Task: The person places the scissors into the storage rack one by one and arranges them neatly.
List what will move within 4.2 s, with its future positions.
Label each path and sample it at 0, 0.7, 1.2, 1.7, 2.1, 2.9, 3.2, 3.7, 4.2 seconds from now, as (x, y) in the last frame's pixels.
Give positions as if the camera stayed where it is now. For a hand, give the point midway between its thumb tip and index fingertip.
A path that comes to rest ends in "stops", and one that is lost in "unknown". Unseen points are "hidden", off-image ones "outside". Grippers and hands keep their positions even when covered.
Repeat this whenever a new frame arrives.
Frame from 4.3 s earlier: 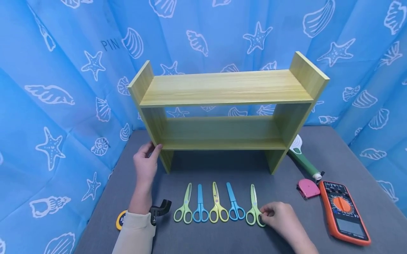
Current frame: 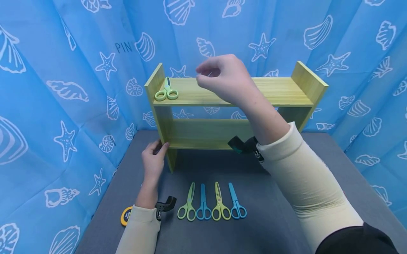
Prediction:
blue scissors: (235, 204) (235, 204) (235, 204) (235, 204) (235, 204) (240, 202) (248, 198) (266, 183) (286, 162)
right hand: (202, 76) (249, 110) (272, 151) (261, 186) (251, 200) (250, 209) (258, 205) (277, 190) (299, 170)

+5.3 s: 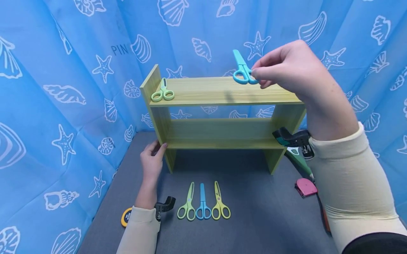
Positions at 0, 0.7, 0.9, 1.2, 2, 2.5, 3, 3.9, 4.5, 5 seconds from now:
blue scissors: (243, 69) (189, 69) (185, 79) (184, 90) stops
right hand: (256, 72) (204, 72) (198, 82) (198, 90) (199, 79) (225, 87) (246, 121) (239, 182) (229, 199) (231, 211)

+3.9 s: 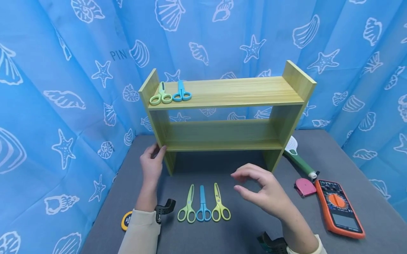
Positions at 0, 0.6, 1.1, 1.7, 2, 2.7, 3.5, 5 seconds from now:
yellow scissors: (219, 205) (219, 205) (219, 205) (227, 203) (238, 195) (264, 150) (248, 76) (202, 93)
right hand: (237, 183) (228, 199) (230, 212) (242, 209) (253, 201) (280, 157) (263, 81) (235, 91)

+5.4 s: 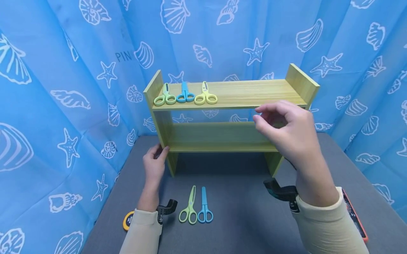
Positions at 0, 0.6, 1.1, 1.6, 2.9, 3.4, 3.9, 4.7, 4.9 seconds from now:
blue scissors: (205, 207) (205, 207) (205, 207) (204, 208) (265, 168) (278, 110) (246, 78) (226, 93) (226, 93)
right hand: (260, 116) (241, 174) (218, 204) (215, 215) (278, 177) (290, 117) (257, 81) (240, 87) (246, 86)

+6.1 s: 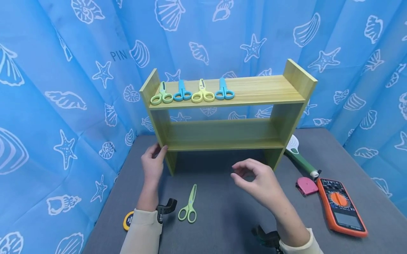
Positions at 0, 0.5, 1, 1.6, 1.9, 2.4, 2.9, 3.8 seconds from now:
light green scissors: (189, 206) (189, 206) (189, 206) (195, 207) (205, 204) (230, 191) (263, 164) (253, 84)
right hand: (236, 174) (212, 198) (196, 212) (208, 213) (218, 208) (246, 196) (278, 171) (267, 88)

